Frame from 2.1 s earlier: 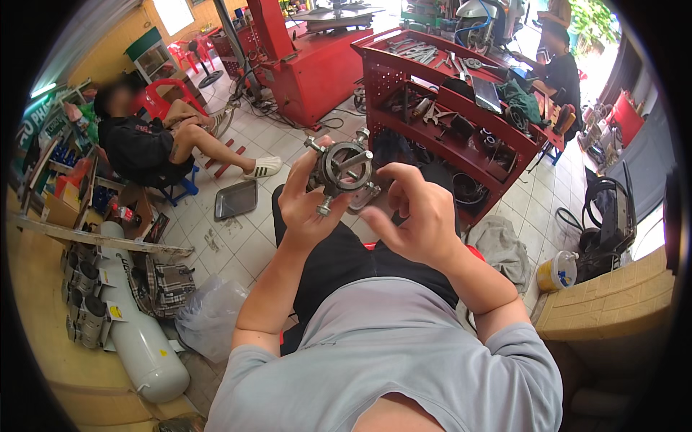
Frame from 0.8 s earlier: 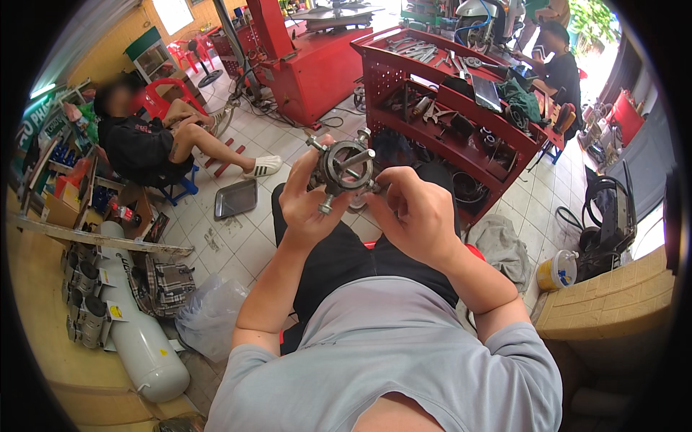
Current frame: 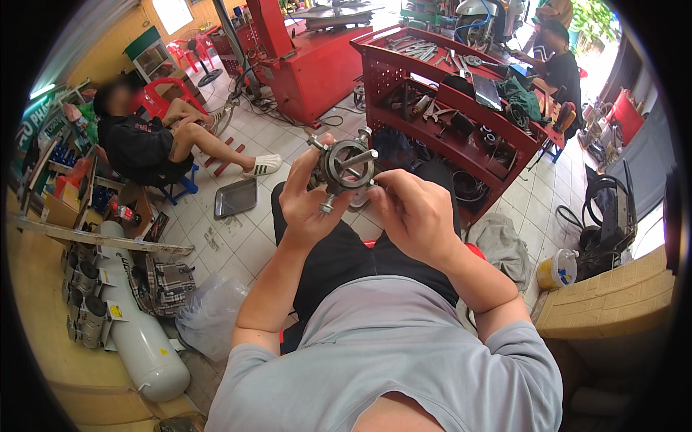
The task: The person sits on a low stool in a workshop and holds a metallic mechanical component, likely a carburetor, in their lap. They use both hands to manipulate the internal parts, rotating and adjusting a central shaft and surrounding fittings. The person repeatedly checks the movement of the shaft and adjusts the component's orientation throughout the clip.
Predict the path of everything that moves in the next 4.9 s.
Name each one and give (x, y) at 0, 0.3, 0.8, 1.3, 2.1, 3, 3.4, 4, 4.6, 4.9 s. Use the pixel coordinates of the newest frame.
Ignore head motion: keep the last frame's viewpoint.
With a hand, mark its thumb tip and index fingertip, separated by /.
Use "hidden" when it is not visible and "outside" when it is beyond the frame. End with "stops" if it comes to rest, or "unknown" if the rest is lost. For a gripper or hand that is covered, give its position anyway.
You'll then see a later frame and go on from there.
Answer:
metal mechanical assembly with ring, bolts and central shaft: (348, 165) (348, 164) (350, 161) (342, 151) (354, 158) (355, 146) (344, 144) (345, 133) (349, 149) (348, 146)
left hand: (355, 187)/(340, 182) (353, 184)/(343, 175) (360, 183)/(348, 166) (356, 180)/(341, 152) (366, 181)/(353, 169) (362, 163)/(357, 152) (352, 154)/(348, 148) (352, 142)/(348, 135) (356, 156)/(354, 153) (356, 155)/(354, 153)
right hand: (367, 195)/(378, 180) (369, 193)/(379, 179) (366, 193)/(379, 176) (361, 207)/(369, 174) (371, 180)/(379, 166) (373, 155)/(379, 148) (359, 142)/(366, 139) (355, 135)/(358, 131) (356, 147)/(362, 147) (355, 146)/(359, 143)

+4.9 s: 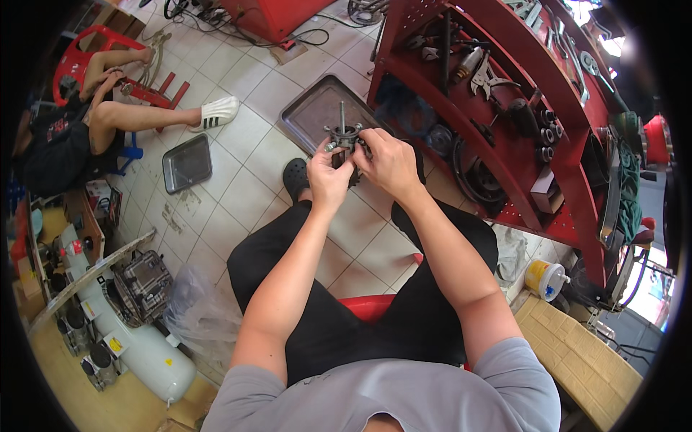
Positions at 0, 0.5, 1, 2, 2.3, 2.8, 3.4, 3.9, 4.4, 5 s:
metal mechanical assembly with ring, bolts and central shaft: (343, 138) (338, 134) (333, 138) (338, 140) (338, 144) (371, 190) (357, 189) (348, 182) (351, 144) (391, 239)
left hand: (354, 153)/(350, 145) (345, 148)/(335, 134) (342, 147)/(335, 146) (347, 149)/(342, 143) (347, 151)/(337, 143) (377, 192)/(364, 182) (367, 192)/(356, 193) (360, 183)/(352, 182) (361, 152)/(361, 149) (394, 266)/(386, 225)
right hand: (357, 146)/(363, 141) (354, 147)/(361, 139) (544, 236)/(465, 264) (616, 334)/(522, 366) (621, 339)/(531, 367) (386, 126)/(394, 128) (350, 169)/(357, 164) (351, 171)/(356, 170) (362, 107)/(366, 108) (435, 274)/(431, 247)

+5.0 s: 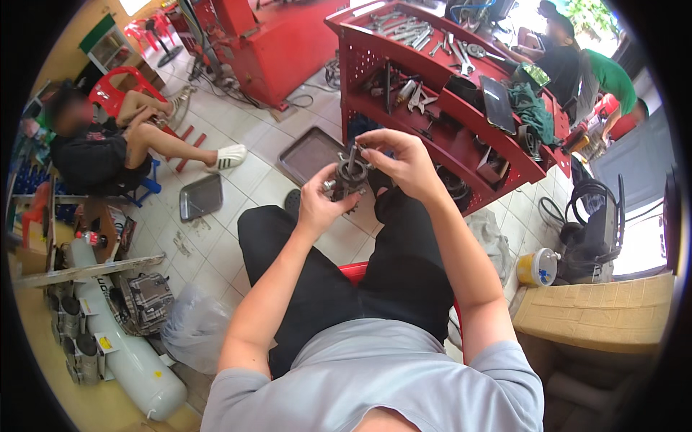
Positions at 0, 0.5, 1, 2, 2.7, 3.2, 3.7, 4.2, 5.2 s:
metal mechanical assembly with ring, bolts and central shaft: (349, 176) (346, 213) (355, 216) (349, 234) (344, 242) (349, 240) (348, 238) stops
small metal nut: (358, 144) (358, 215) (363, 218) (373, 224) (363, 234) (373, 231) (404, 280) (398, 268) (395, 270)
left hand: (356, 197)/(345, 168) (354, 234)/(336, 196) (363, 237)/(349, 198) (346, 250)/(331, 210) (338, 259)/(326, 222) (346, 260)/(332, 221) (337, 256)/(331, 223) (325, 254)/(322, 223) (320, 257)/(323, 225)
right hand: (364, 153)/(357, 140) (373, 221)/(359, 204) (374, 255)/(385, 219) (433, 333)/(422, 315) (413, 323)/(400, 306) (409, 314)/(410, 299) (416, 299)/(433, 250) (399, 289)/(414, 231) (397, 300)/(404, 234)

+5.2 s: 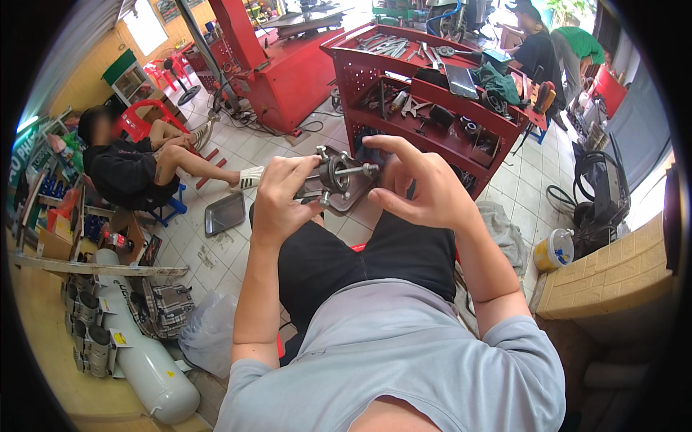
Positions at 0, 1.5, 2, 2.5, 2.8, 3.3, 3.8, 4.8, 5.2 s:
metal mechanical assembly with ring, bolts and central shaft: (335, 173) (329, 173) (330, 174) (329, 175) (339, 183) (343, 185) (337, 184) (343, 188) (343, 186)
small metal nut: (368, 168) (355, 165) (353, 168) (349, 169) (359, 179) (362, 182) (355, 180) (362, 186) (357, 182)
left hand: (320, 196)/(316, 156) (320, 194)/(311, 155) (320, 193)/(311, 156) (321, 195)/(312, 157) (327, 202)/(323, 163) (332, 207)/(328, 166) stops
right hand: (377, 201)/(367, 137) (372, 204)/(368, 177) (370, 202)/(362, 166) (374, 204)/(364, 177) (369, 191)/(359, 171) (367, 197)/(371, 171) (364, 206)/(363, 173) (366, 206)/(378, 186) (368, 209)/(386, 197)

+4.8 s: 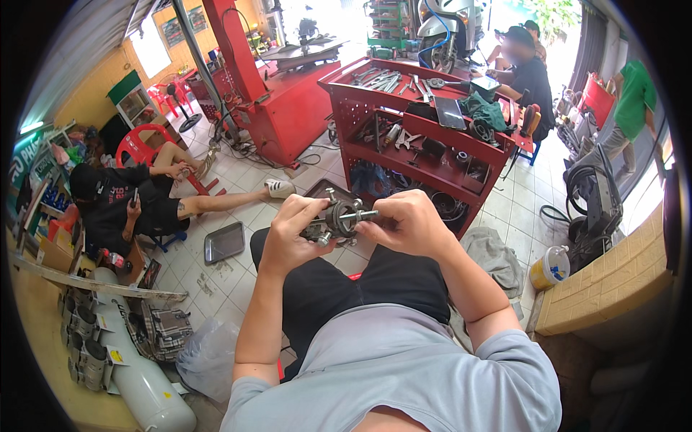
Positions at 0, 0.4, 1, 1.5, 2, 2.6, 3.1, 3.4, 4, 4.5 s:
right hand: (360, 235)/(371, 217) (362, 238)/(379, 227) (364, 237)/(366, 208) (362, 239)/(359, 210) (361, 236)/(358, 208) (361, 235)/(364, 219) (357, 234)/(357, 212) (359, 245)/(365, 218) (360, 231)/(359, 212) (361, 231)/(358, 213)

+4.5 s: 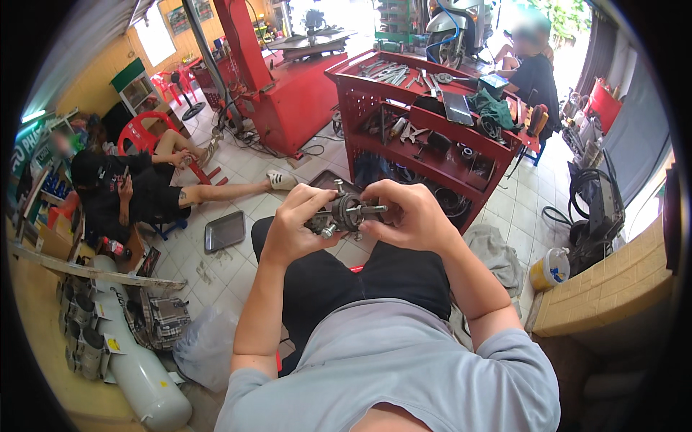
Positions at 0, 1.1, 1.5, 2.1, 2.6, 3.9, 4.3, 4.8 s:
metal mechanical assembly with ring, bolts and central shaft: (345, 213) (348, 213) (348, 213) (351, 215) (323, 204) (339, 235) (342, 235) (350, 237)
left hand: (339, 231)/(335, 193) (340, 232)/(339, 194) (340, 233)/(339, 194) (343, 234)/(339, 195) (329, 229)/(315, 181) (335, 266)/(341, 207) (336, 265)/(345, 205) (344, 265)/(350, 206)
right hand: (367, 222)/(365, 204) (364, 226)/(367, 205) (365, 228)/(369, 206) (371, 236)/(385, 218) (470, 174)/(448, 197) (394, 249)/(410, 246) (389, 251)/(405, 249) (370, 257)/(368, 253)

